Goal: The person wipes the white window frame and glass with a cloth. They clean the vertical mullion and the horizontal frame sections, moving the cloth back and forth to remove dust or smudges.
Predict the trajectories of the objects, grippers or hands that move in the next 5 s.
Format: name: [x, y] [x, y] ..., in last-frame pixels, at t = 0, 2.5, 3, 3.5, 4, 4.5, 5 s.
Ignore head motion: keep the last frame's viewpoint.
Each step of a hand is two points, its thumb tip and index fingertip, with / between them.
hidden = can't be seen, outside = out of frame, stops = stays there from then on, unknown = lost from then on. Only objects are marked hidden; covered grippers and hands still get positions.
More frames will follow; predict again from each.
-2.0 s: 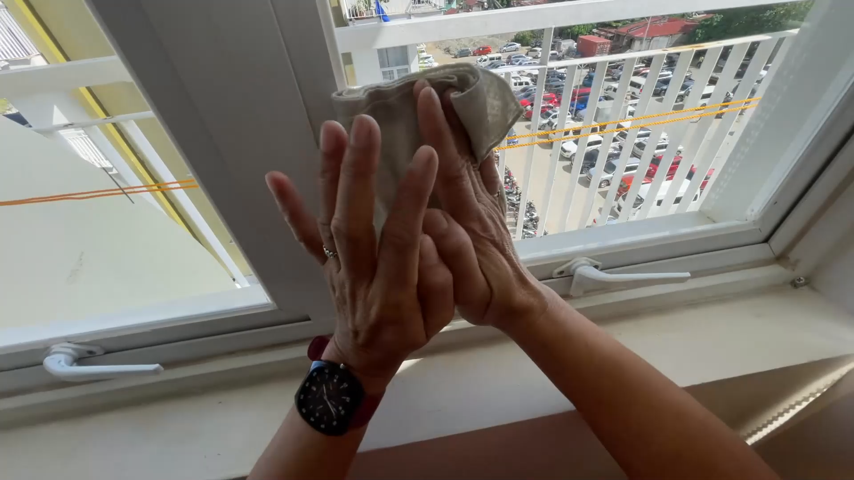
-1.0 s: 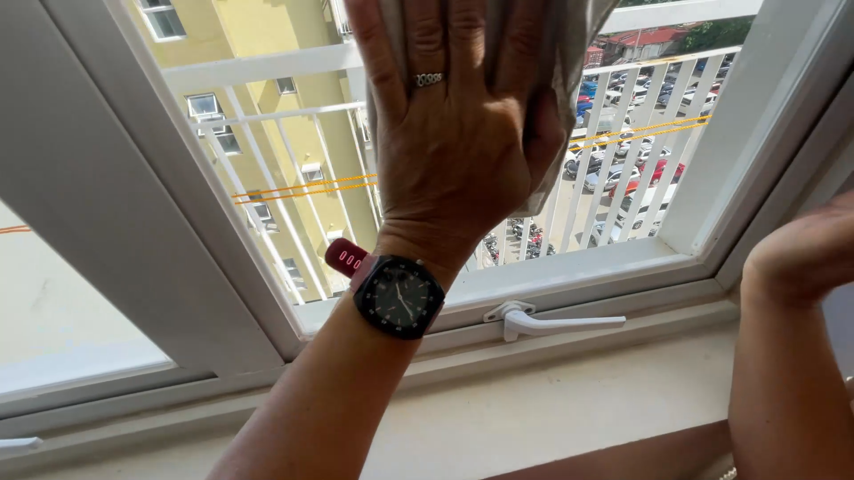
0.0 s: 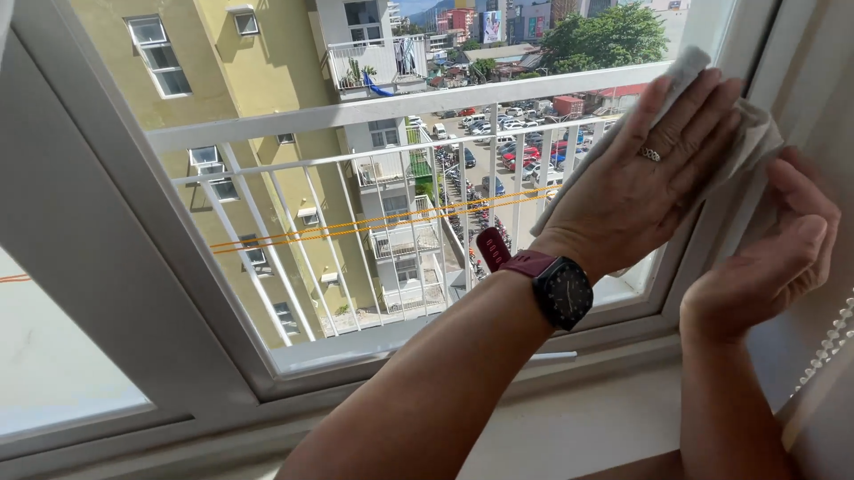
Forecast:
beige cleaning cloth: [681, 147] [263, 153] [279, 241] [506, 200] [655, 205] [731, 91] [700, 178]
left hand: [703, 199]/[743, 124] [276, 119]/[238, 96] [331, 274]/[293, 198] [490, 234]/[518, 168] [655, 235]/[714, 171] [718, 182]/[776, 66] [688, 229]/[742, 151]

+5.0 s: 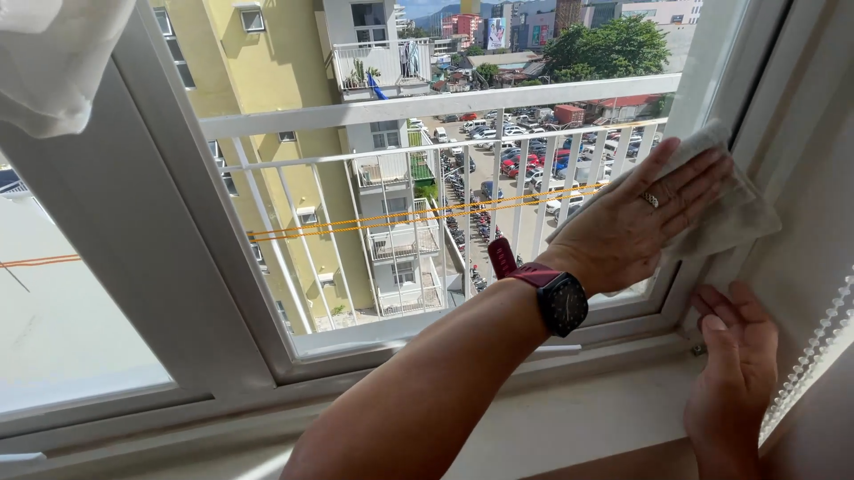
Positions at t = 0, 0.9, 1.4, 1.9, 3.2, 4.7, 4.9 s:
beige cleaning cloth: [687, 200] [526, 133] [339, 227] [289, 264] [689, 178] [282, 141] [256, 188]
left hand: [675, 246]/[726, 178] [521, 200]/[534, 108] [326, 258]/[329, 213] [110, 274]/[70, 213] [288, 310]/[258, 253] [74, 297]/[41, 232] [46, 309]/[16, 243]
right hand: [716, 323]/[730, 289] [717, 311]/[698, 279] [352, 288]/[341, 216] [259, 323]/[255, 271] [650, 213]/[679, 150] [304, 162]/[265, 126] [258, 204]/[239, 225]

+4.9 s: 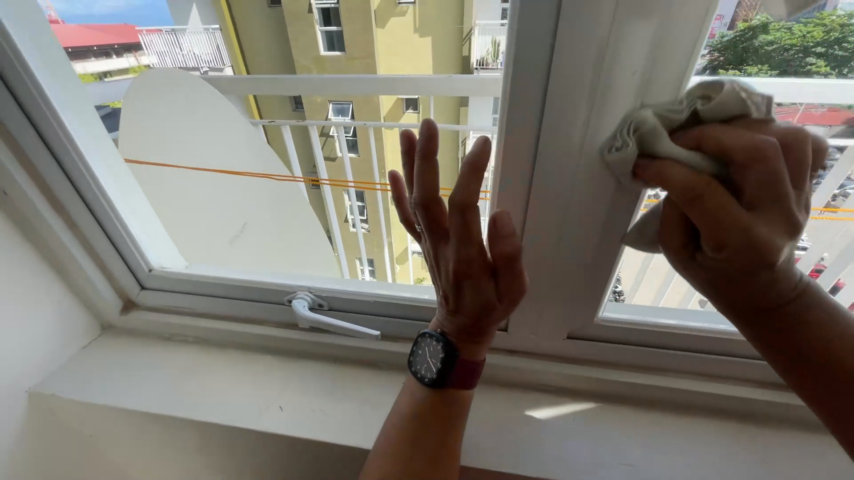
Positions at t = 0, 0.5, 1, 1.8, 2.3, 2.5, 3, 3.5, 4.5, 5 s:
beige cleaning cloth: [687, 133] [625, 104] [630, 54] [818, 160] outside outside outside outside outside outside
left hand: [495, 211]/[485, 148] [476, 222]/[471, 152] [477, 227]/[476, 153] [550, 238]/[561, 178] [574, 236]/[580, 175] [578, 241]/[586, 180] [579, 255]/[586, 195] [591, 260]/[595, 194] [610, 274]/[627, 214] [641, 293]/[672, 236]
right hand: [680, 151]/[635, 171] [536, 131]/[550, 155] [593, 108]/[553, 59] [726, 220]/[763, 144] unknown

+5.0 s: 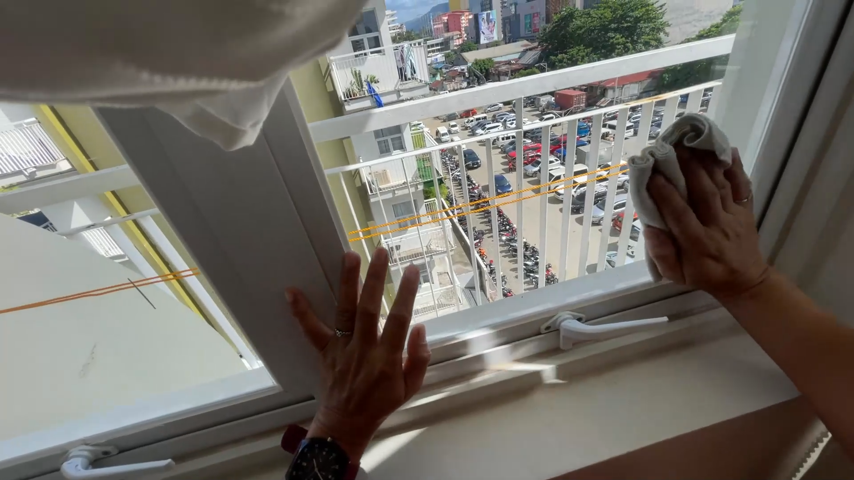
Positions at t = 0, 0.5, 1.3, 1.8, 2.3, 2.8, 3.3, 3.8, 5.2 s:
beige cleaning cloth: [681, 176] [546, 159] [463, 179] [433, 199] [679, 141] [415, 197] [402, 274] [670, 154] [627, 160]
left hand: [418, 324]/[415, 271] [354, 317]/[336, 263] [318, 315]/[303, 263] [328, 316]/[314, 265] [332, 318]/[319, 264] [316, 318]/[301, 263] [321, 322]/[307, 267] [341, 316]/[327, 264] [613, 270]/[632, 211]
right hand: [659, 220]/[663, 167] [531, 217]/[530, 142] [422, 263]/[408, 206] [416, 263]/[393, 209] [641, 174]/[684, 114] [385, 253]/[367, 201] [387, 315]/[363, 273] [626, 197]/[672, 132] [621, 191]/[629, 139]

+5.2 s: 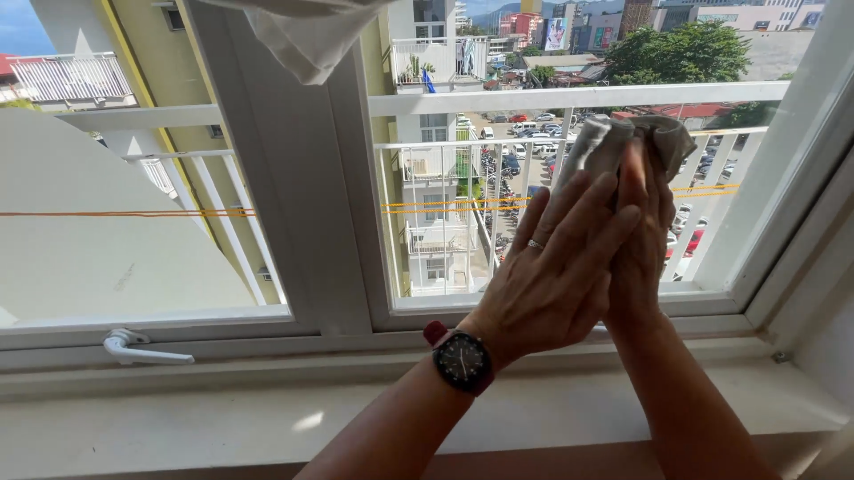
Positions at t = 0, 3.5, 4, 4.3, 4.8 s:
beige cleaning cloth: [624, 167] [730, 160] [708, 99] [531, 117] [417, 205]
left hand: [591, 267]/[616, 212] [698, 217]/[752, 167] [698, 176]/[743, 113] [544, 192]/[551, 122] [347, 265]/[339, 212]
right hand: [614, 196]/[629, 147] [834, 235]/[822, 229] unknown

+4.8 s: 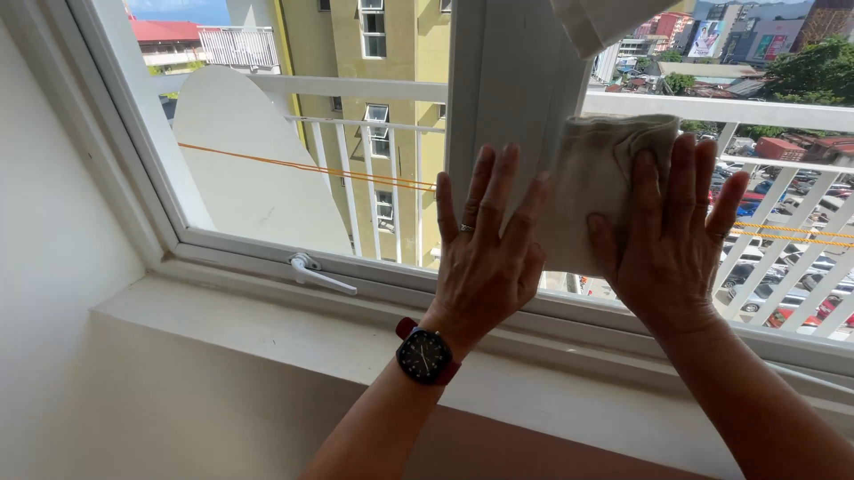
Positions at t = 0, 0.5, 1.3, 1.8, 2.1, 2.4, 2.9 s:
beige cleaning cloth: [611, 187] [584, 200] [557, 231] outside [784, 160] [570, 203] outside
left hand: [531, 228]/[546, 177] [452, 210]/[452, 164] [469, 233]/[475, 187] [484, 242]/[485, 190] [493, 243]/[493, 193] stops
right hand: [596, 212]/[645, 154] [526, 242]/[556, 184] [521, 259]/[526, 242] outside [696, 198]/[777, 122] [537, 246]/[536, 192] [837, 260]/outside

